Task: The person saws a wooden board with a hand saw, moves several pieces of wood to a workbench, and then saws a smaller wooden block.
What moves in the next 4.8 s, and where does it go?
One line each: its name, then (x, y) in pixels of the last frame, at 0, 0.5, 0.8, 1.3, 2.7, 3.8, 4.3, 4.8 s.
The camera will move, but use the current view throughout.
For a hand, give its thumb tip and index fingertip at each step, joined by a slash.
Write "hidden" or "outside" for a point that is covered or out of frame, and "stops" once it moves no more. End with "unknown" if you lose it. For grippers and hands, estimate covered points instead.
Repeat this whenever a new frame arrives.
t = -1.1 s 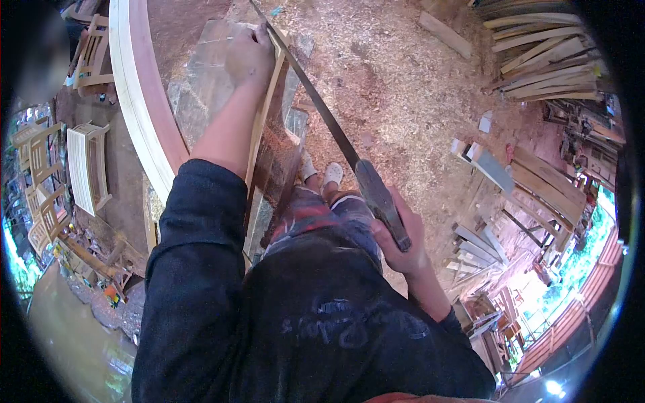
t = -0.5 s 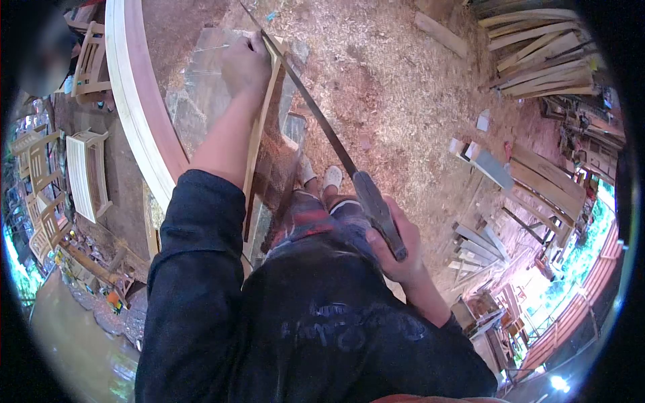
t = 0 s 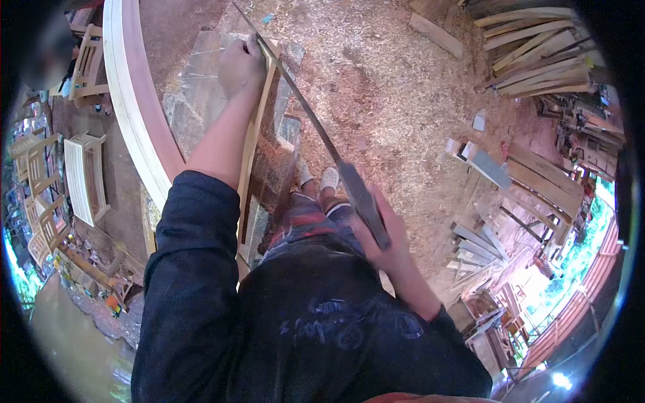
hand saw: (324, 136) (270, 50) (271, 53) (346, 174) (283, 119) (303, 116) (361, 225) (352, 202)
pale yellow wooden board: (259, 111) (257, 124) (258, 83) (259, 80) (274, 137) (286, 121) stops
left hand: (253, 38)/(249, 54) (262, 57)/(251, 58) (260, 110)/(237, 88) (261, 110)/(239, 87) (275, 168)/(257, 147) (294, 144)/(267, 129) (291, 151)/(271, 138) (291, 151)/(272, 140)
right hand: (356, 221)/(366, 189) (291, 104)/(302, 76) (290, 105)/(294, 80) (375, 257)/(385, 226) (306, 172)/(312, 143) (318, 167)/(325, 142) (377, 291)/(387, 266) (363, 255)/(369, 228)

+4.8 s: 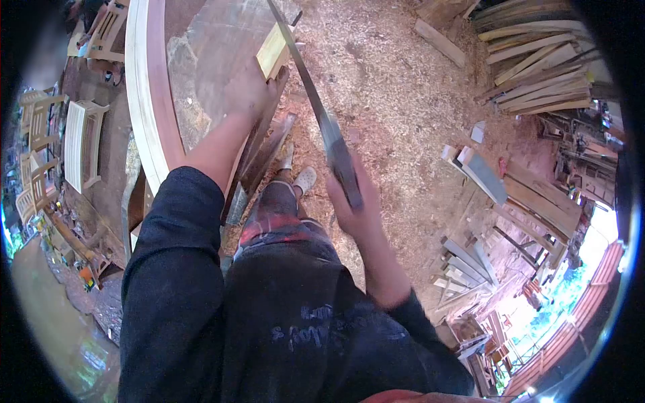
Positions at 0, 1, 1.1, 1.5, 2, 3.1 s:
hand saw: (321, 113) (298, 59) (287, 29) (333, 149) (308, 67) (326, 61)
left hand: (270, 79)/(254, 69) (272, 80)/(255, 69) (271, 79)/(253, 68) (270, 77)/(254, 68) (283, 78)/(263, 66) outside
right hand: (331, 182)/(341, 151) (306, 112)/(318, 89) (291, 73)/(301, 52) (349, 237)/(360, 205) (317, 132)/(336, 100) (341, 136)/(355, 108)

